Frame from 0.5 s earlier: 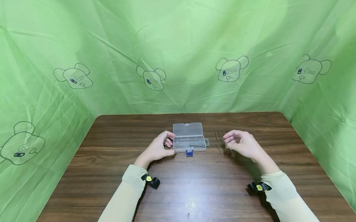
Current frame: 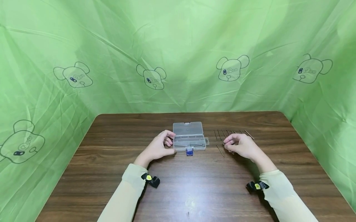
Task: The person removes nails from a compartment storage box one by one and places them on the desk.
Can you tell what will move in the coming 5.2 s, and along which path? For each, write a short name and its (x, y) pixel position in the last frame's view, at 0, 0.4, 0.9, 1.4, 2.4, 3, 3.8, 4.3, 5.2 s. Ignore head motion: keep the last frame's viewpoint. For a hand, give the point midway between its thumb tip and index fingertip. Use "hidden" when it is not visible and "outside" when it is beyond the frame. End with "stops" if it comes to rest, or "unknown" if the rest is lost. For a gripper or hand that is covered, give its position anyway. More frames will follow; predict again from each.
right hand: (225, 146) (225, 147) (224, 148) (222, 149) (211, 140) (191, 134) (181, 143) (178, 146) (177, 147)

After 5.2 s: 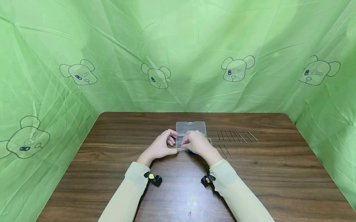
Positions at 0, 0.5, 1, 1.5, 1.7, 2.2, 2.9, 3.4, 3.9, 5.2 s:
thin metal nail: hidden (181, 145) (180, 142) (181, 136) (182, 135) (193, 131) (216, 133) (229, 137) (233, 144) (232, 150)
right hand: (180, 147) (180, 148) (179, 144) (181, 138) (183, 137) (192, 133) (216, 134) (229, 138) (234, 144) (232, 150)

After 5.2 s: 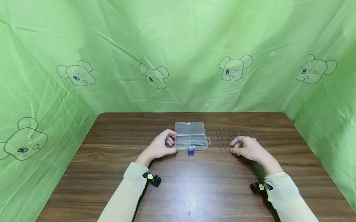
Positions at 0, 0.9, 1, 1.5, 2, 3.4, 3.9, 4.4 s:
right hand: (230, 149) (224, 142) (220, 142) (205, 139) (199, 143) (195, 147) (196, 148) (196, 144)

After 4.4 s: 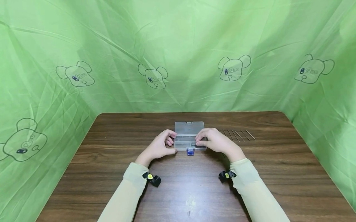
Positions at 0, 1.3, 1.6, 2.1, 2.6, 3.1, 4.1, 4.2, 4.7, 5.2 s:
thin metal nail: (196, 142) (211, 131) (223, 132) (234, 135) (235, 145) (234, 148) (236, 150) stops
right hand: (196, 144) (212, 132) (224, 135) (236, 138) (236, 146) (234, 149) (234, 150) (234, 149) (214, 141) (197, 144)

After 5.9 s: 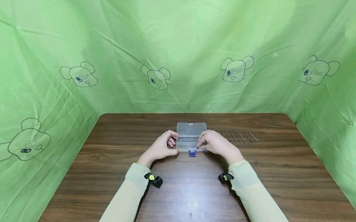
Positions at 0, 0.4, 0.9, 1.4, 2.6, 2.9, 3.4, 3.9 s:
thin metal nail: hidden hidden hidden (200, 146) (202, 137) (208, 136) (232, 134) (241, 141)
right hand: (198, 149) (198, 149) (198, 150) (200, 149) (203, 141) (212, 139) (234, 139) (243, 146)

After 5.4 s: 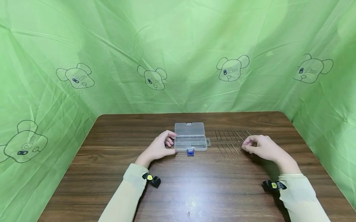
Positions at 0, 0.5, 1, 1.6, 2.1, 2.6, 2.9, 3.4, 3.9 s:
right hand: (243, 148) (233, 143) (208, 139) (195, 146) (195, 148) (196, 149) (196, 149) (196, 145) (197, 141)

